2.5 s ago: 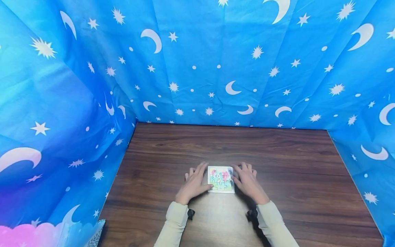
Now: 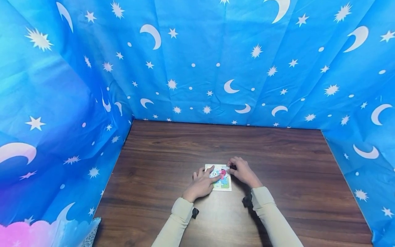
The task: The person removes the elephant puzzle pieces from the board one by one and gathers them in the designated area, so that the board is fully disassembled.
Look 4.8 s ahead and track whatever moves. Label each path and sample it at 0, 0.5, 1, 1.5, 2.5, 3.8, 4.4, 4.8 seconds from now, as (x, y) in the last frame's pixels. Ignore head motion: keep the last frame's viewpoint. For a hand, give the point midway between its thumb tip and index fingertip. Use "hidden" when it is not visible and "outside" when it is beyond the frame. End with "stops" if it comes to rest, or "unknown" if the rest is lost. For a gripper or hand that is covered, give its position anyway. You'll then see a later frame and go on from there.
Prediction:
pink and white corner puzzle piece: (224, 171) (225, 170) (245, 169) (256, 172) hidden (261, 170) stops
right hand: (230, 169) (233, 168) (251, 169) (263, 171) (251, 165) (224, 169) stops

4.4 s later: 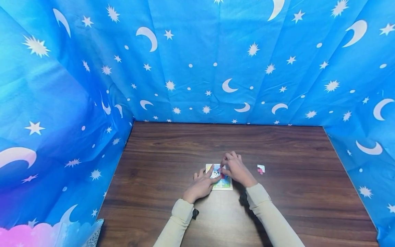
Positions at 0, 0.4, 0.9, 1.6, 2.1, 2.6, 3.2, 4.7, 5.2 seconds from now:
light blue edge puzzle piece: (218, 169) (217, 168) (223, 163) (239, 160) (249, 163) (249, 167) stops
right hand: (223, 169) (223, 168) (230, 164) (247, 161) (257, 164) (258, 168) (254, 166) (217, 169) (216, 171)

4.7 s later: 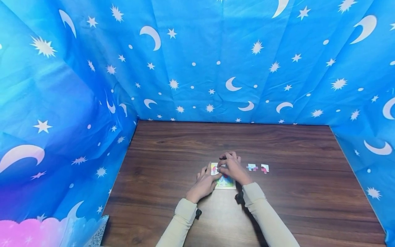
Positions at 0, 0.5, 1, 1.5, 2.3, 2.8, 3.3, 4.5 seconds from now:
yellow and pink corner puzzle piece: (214, 169) (214, 168) (214, 168) (220, 164) (238, 163) stops
right hand: (220, 168) (219, 170) (220, 170) (225, 165) (243, 165) (243, 166) (238, 169) (234, 175)

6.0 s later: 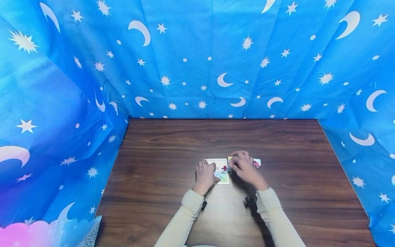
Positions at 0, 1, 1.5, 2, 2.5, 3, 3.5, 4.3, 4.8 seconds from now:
pink and blue edge puzzle piece: (226, 168) (251, 167) (259, 172) stops
right hand: (233, 167) (259, 166) (266, 169) (265, 171) (263, 170) (256, 166) (240, 166) (221, 174) (221, 174)

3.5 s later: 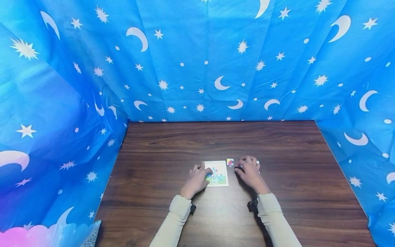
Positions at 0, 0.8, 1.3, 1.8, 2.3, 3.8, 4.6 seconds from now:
blue center puzzle piece: (215, 172) (215, 172) (215, 172) (218, 170) (229, 170) (245, 174) hidden
right hand: (238, 168) (220, 176) (220, 176) (224, 173) (234, 171) (250, 177) (231, 176)

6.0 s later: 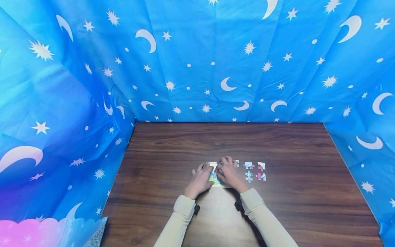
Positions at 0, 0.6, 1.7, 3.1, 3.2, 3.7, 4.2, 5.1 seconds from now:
blue and green edge puzzle piece: (214, 174) (214, 174) (229, 173) hidden hidden hidden hidden (238, 175)
green and blue corner puzzle piece: (227, 181) (227, 181) (227, 181) (227, 181) (227, 181) (228, 179) (238, 179) (259, 186)
right hand: (219, 173) (219, 174) (236, 173) (231, 179) (231, 179) (232, 180) (242, 179) (263, 187)

